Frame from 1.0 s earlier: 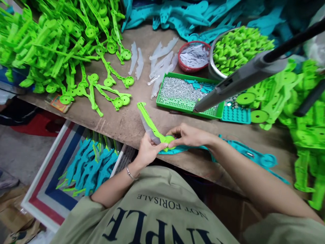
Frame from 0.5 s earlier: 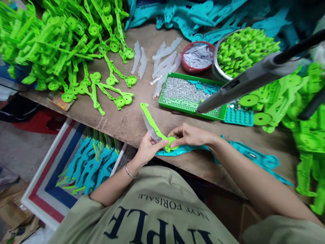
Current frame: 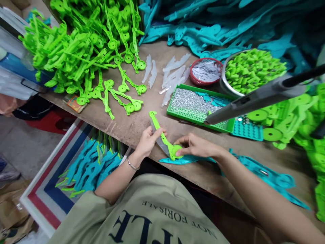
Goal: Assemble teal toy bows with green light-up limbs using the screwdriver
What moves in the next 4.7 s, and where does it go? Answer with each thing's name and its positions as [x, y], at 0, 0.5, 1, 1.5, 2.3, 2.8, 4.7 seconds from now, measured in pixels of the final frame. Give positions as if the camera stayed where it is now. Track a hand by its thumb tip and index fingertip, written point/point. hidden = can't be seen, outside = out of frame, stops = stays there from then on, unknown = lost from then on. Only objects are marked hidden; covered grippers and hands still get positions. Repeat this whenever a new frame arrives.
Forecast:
green limb cover half: [164, 138] [162, 138] [163, 136] [167, 132] [179, 133] [179, 130] [184, 129]
green limb half with translucent blade: [160, 141] [158, 141] [159, 139] [162, 134] [176, 137] [178, 134] [184, 133]
teal toy bow body: [231, 161] [231, 161] [231, 161] [231, 161] [243, 155] [220, 154] hidden
left hand: [166, 130]/[162, 129] [155, 113]/[152, 115] [155, 112]/[150, 111] [185, 157]/[178, 146] [186, 163]/[193, 149] [185, 166]/[194, 145] [172, 144]/[176, 126]
right hand: [174, 155]/[174, 153] [175, 156]/[174, 154] [159, 144]/[161, 144] [164, 133]/[166, 140] [176, 126]/[186, 138] [174, 124]/[179, 136] unknown

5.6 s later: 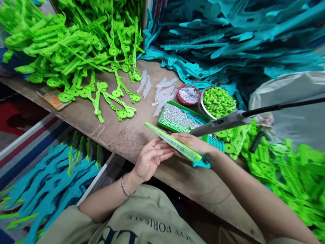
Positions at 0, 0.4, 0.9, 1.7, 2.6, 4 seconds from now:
green limb cover half: [174, 140] [170, 142] [161, 145] [157, 145] [158, 147] [160, 146]
green limb half with translucent blade: [173, 143] [167, 145] [158, 148] stops
teal toy bow body: [203, 163] [198, 164] [210, 165] stops
left hand: [165, 151]/[166, 138] [161, 150]/[162, 141] [162, 149]/[159, 145] [153, 134]/[150, 130] [151, 134]/[148, 126] [153, 133]/[150, 127]
right hand: [169, 137]/[165, 142] [166, 137]/[168, 147] [164, 141]/[166, 149] [161, 141]/[161, 143] [147, 124]/[145, 124] [154, 127]/[148, 127]

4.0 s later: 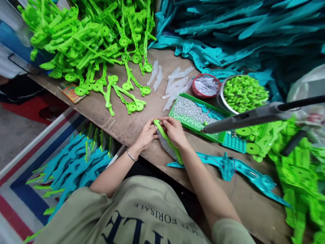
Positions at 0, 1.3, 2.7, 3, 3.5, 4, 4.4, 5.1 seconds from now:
teal toy bow body: [226, 166] [226, 166] [229, 169] [232, 175] [234, 173] [232, 175] [229, 173] [229, 172]
thin metal pick tool: hidden hidden hidden [203, 151] [205, 173] [194, 170] [188, 167] [186, 164]
left hand: [161, 127]/[159, 121] [179, 157]/[168, 139] [176, 150]/[168, 142] stops
right hand: [163, 121]/[157, 121] [186, 161]/[177, 150] [185, 134]/[181, 135] [205, 154]/[201, 150] [208, 177]/[209, 178] [194, 173]/[194, 172] [192, 173]/[190, 171] [187, 167]/[187, 170]

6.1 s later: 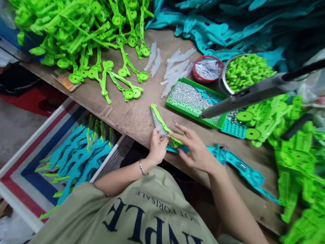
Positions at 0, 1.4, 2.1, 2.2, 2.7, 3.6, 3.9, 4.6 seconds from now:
green limb cover half: [165, 127] [179, 109] [156, 129] [156, 129] [175, 117] [178, 115] stops
green limb half with translucent blade: [159, 127] [161, 125] [159, 120] [158, 118] [161, 127] stops
teal toy bow body: [219, 155] [227, 156] [223, 156] stops
left hand: [171, 135]/[165, 130] [173, 134]/[164, 130] [172, 136]/[164, 130] [172, 135]/[164, 130] [175, 141]/[165, 131] [177, 141]/[166, 128] [176, 140]/[165, 129] [174, 139]/[164, 127]
right hand: [181, 145]/[171, 133] [197, 113]/[187, 110] [167, 135]/[162, 130] [170, 133]/[163, 128] [181, 127]/[173, 122] [168, 131]/[167, 129] stops

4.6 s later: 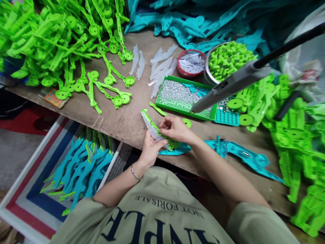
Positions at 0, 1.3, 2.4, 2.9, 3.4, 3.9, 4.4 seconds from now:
green limb cover half: [168, 115] [157, 127] [155, 129] [158, 130] stops
left hand: [168, 139]/[157, 129] [144, 111]/[144, 112] [149, 113]/[144, 113] [149, 112]/[143, 111] [173, 144]/[164, 135] [176, 142]/[166, 136] [180, 153]/[167, 137]
right hand: [161, 132]/[160, 129] [167, 137]/[162, 132] [163, 136]/[159, 133] [154, 132]/[153, 135] [155, 132]/[154, 133] [168, 128]/[170, 135] [166, 127]/[167, 134]

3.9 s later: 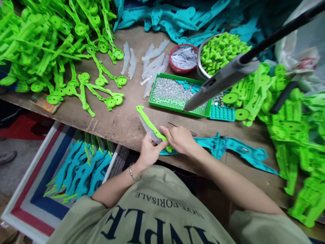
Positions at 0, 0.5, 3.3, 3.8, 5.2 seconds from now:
green limb cover half: [154, 129] [154, 129] [165, 127] [158, 130] [158, 127]
green limb half with translucent blade: [150, 131] [151, 133] [163, 131] [156, 135] [156, 131]
teal toy bow body: [218, 146] [218, 146] hidden [221, 142] [204, 125]
gray electric screwdriver: [221, 81] [221, 81] [221, 81] [221, 81] [191, 74]
left hand: [171, 143]/[161, 136] [176, 153]/[162, 138] [136, 110]/[143, 115] [151, 117]/[146, 116] [150, 113]/[145, 112]

